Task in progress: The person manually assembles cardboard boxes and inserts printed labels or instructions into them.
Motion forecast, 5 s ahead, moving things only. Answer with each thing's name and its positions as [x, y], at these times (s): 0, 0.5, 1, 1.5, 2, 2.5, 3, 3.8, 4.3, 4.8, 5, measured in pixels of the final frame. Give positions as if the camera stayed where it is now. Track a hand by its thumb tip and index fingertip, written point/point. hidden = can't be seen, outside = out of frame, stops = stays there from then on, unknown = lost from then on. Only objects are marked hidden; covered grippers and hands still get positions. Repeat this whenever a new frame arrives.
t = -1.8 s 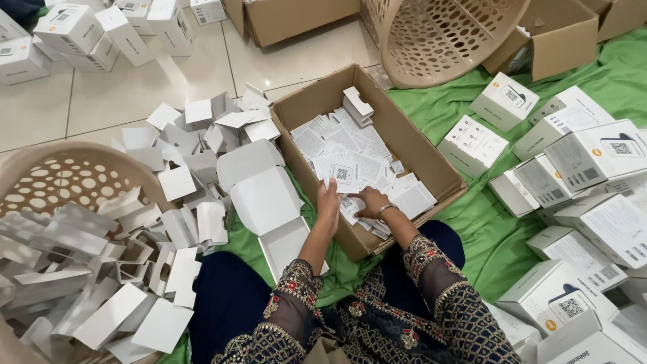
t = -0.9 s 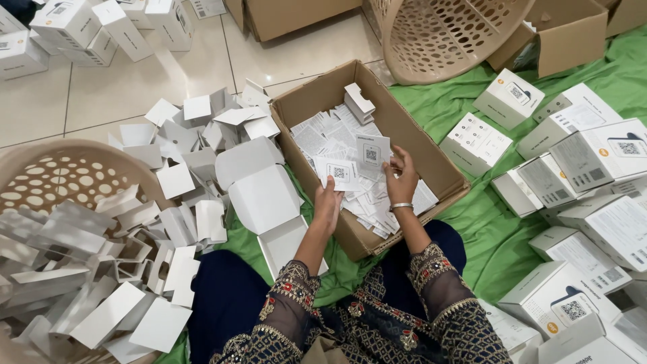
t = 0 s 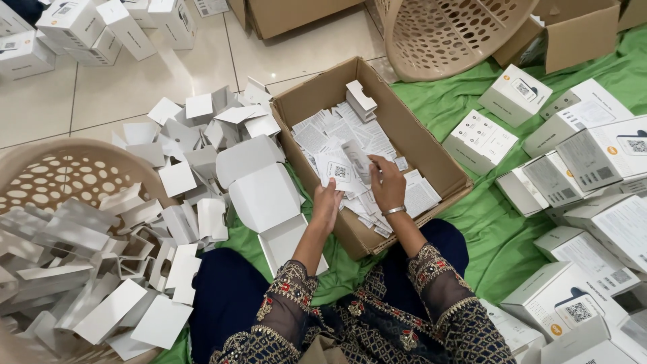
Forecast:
white QR code leaflet: [340, 174] [345, 173] [350, 171] [355, 170] [359, 167] [359, 166] [361, 165] [359, 165] [355, 173] stops
left hand: [332, 178]/[337, 174] [357, 200]/[362, 183] [343, 179]/[342, 173] [348, 167]/[344, 164] [349, 164]/[347, 162] [348, 164]/[348, 162] [348, 163]/[345, 163] [348, 162]/[347, 164] [347, 170]/[343, 170] [347, 176]/[345, 176] [346, 176]/[344, 174]
right hand: [368, 166]/[367, 158] [365, 208]/[373, 205] [359, 220]/[361, 209] [378, 177]/[397, 158] [365, 186]/[365, 183] [359, 190]/[357, 181] [368, 162]/[364, 158] [377, 144]/[375, 143] [369, 190]/[368, 174] [368, 184]/[369, 175] [377, 186]/[379, 169]

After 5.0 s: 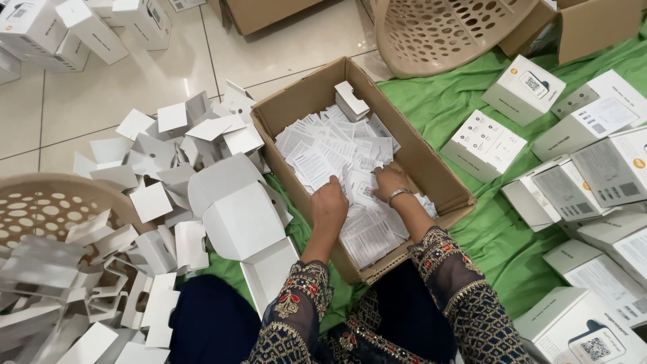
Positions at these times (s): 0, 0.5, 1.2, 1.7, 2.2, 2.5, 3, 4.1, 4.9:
white QR code leaflet: [347, 189] [351, 191] [351, 192] [350, 185] [350, 199] [347, 199] [352, 205] [287, 292] [285, 280]
white booklet with round Jio logo: hidden hidden hidden hidden [374, 176] [371, 183] [366, 191] [315, 265] [300, 277]
left hand: [338, 189]/[336, 186] [338, 188]/[336, 186] [340, 188]/[337, 189] [341, 178]/[339, 182] [351, 189]/[342, 188] [347, 203]/[338, 199] [346, 200]/[341, 197] [249, 273]/[289, 259] [279, 281]/[284, 270]
right hand: [374, 193]/[376, 174] [361, 180]/[363, 177] [367, 191]/[375, 172] [367, 188]/[395, 150] [368, 190]/[385, 169] [380, 185]/[384, 176] [376, 197]/[381, 180] [339, 264]/[340, 252] [326, 273]/[328, 260]

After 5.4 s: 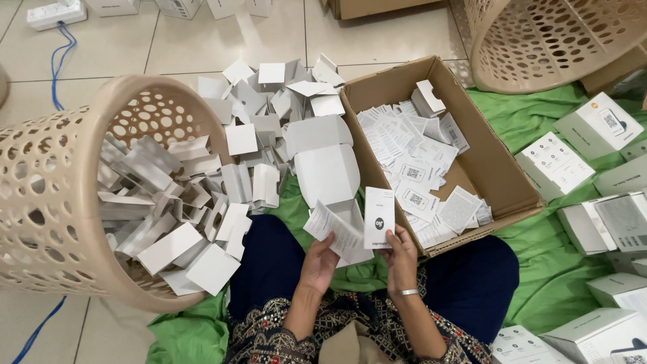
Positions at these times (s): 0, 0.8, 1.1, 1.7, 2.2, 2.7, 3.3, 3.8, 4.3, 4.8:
white booklet with round Jio logo: [379, 218] [349, 228] [371, 219] [344, 231] [336, 233] stops
small clear plastic packet: hidden hidden hidden hidden hidden hidden [433, 152] [397, 182] [333, 228] [331, 226]
folded white cardboard divider: [266, 185] [266, 185] [266, 185] [266, 185] [266, 185] [266, 185] [266, 185] [266, 185] [265, 179] [245, 179]
left hand: [331, 232]/[337, 224] [325, 229]/[338, 224] [325, 232]/[330, 224] [327, 233]/[332, 227] [345, 211]/[330, 191] [405, 210]/[404, 208] [407, 210]/[408, 210] [321, 227]/[325, 216] [277, 198]/[276, 196] [245, 200]/[248, 191]
right hand: [388, 230]/[384, 225] [364, 238]/[364, 229] [382, 232]/[383, 224] [360, 241]/[367, 222] [405, 191]/[406, 176] [426, 178]/[438, 173] [426, 160]/[441, 164] [396, 189]/[402, 190] [343, 229]/[337, 222] [343, 231]/[349, 220]

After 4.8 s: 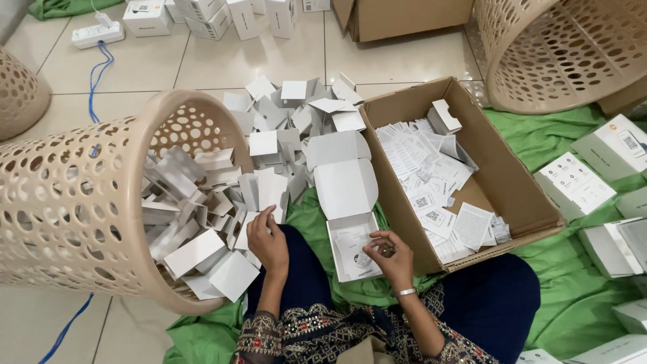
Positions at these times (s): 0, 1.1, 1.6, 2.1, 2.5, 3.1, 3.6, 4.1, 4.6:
white product box with hinged lid: [347, 202] [347, 202] [347, 202] [347, 202] [355, 201] [358, 203] [360, 206] [357, 200] [357, 200]
folded white cardboard divider: [272, 195] [363, 239] [347, 240] [352, 242] [360, 241] [363, 235] [364, 239] [364, 226] hidden
white cardboard insert with notched flaps: [332, 105] [332, 105] [332, 105] [332, 105] [332, 105] [327, 109] [323, 111] [384, 255] [382, 267]
left hand: [270, 216]/[273, 207] [342, 251]/[340, 243] [341, 268]/[334, 256] [347, 265]/[343, 255] [344, 220]/[345, 210] [324, 115]/[320, 107] [323, 142]/[319, 122] [359, 260]/[367, 254] [351, 238]/[351, 232]
right hand: [366, 249]/[371, 238] [374, 241]/[383, 218] [362, 233]/[344, 220] [351, 267]/[355, 265] [352, 260]/[355, 257] [351, 260]/[359, 258] [353, 263]/[361, 261] [419, 217]/[394, 217] [397, 243]/[378, 238]

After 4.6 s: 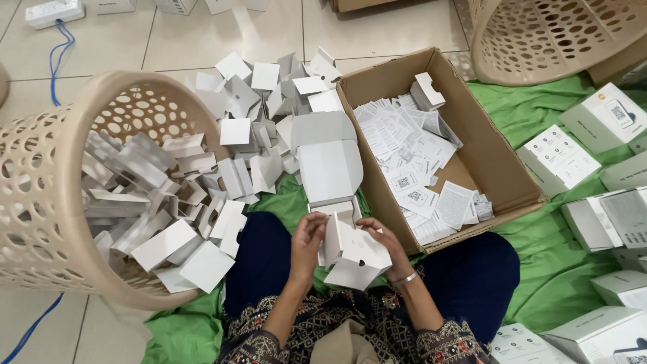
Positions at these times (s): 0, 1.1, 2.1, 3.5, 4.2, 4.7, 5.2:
white product box with hinged lid: [331, 186] [331, 186] [331, 185] [343, 229] [343, 230] [346, 240] [343, 244]
white cardboard insert with notched flaps: [356, 253] [336, 221] [334, 226] hidden hidden hidden hidden
left hand: [324, 224]/[326, 218] [309, 202]/[318, 201] [315, 206]/[306, 200] [304, 221]/[310, 205] [301, 207]/[311, 203] [320, 230]/[315, 209] [325, 241]/[316, 233]
right hand: [372, 228]/[355, 223] [348, 201]/[339, 193] [334, 247]/[340, 197] [380, 237]/[382, 221] [378, 239]/[371, 231] [391, 229]/[378, 232] [361, 248]/[370, 235]

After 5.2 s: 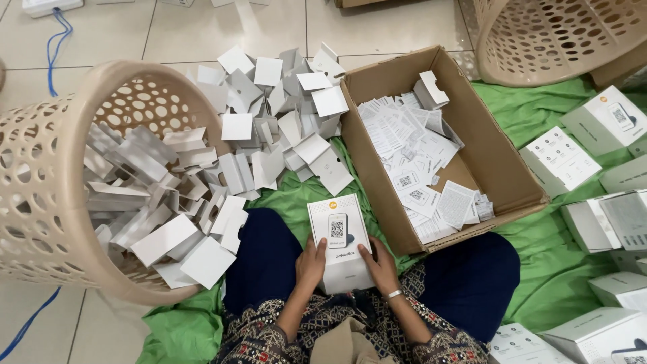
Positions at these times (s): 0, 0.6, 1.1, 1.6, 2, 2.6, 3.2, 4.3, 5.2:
white product box with hinged lid: [341, 244] [341, 223] [338, 226] [342, 229] [344, 231] [339, 226] [337, 233] [353, 199] hidden
left hand: [323, 240]/[313, 231] [310, 219]/[306, 205] [296, 217]/[307, 207] [296, 219]/[312, 215] [310, 218]/[311, 225] [319, 239]/[308, 227] [308, 223]/[309, 212] [263, 201]/[288, 188] [354, 192]/[362, 181]
right hand: [359, 248]/[367, 235] [385, 228]/[372, 211] [386, 226]/[371, 216] [382, 227]/[379, 211] [378, 230]/[373, 213] [363, 238]/[361, 229] [358, 245]/[366, 217] [347, 157]/[350, 164] [407, 203]/[399, 189]

